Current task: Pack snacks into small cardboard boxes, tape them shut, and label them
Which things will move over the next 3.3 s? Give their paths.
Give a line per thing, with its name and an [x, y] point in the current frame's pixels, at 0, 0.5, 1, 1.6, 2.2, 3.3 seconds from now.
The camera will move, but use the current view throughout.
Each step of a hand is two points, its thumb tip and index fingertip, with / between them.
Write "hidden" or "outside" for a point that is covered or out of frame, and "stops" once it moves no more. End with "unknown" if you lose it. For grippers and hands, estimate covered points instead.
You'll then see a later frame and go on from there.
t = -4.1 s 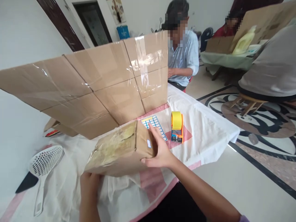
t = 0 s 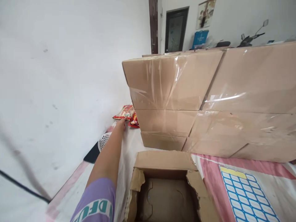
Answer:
small cardboard box: [167, 191] [160, 187] [148, 177] [148, 193] [149, 190] [149, 183]
red and clear snack bag: hidden hidden outside outside outside [172, 200]

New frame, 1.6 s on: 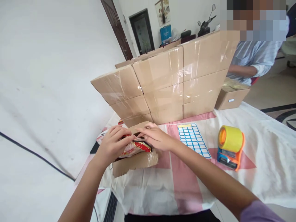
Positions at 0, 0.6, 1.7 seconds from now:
red and clear snack bag: [128, 144] [131, 143] [140, 144]
left hand: [128, 139]/[135, 140] [139, 133]/[144, 133] [135, 149]/[138, 145]
right hand: [147, 138]/[135, 131] [162, 138]/[158, 143] [156, 149]/[151, 138]

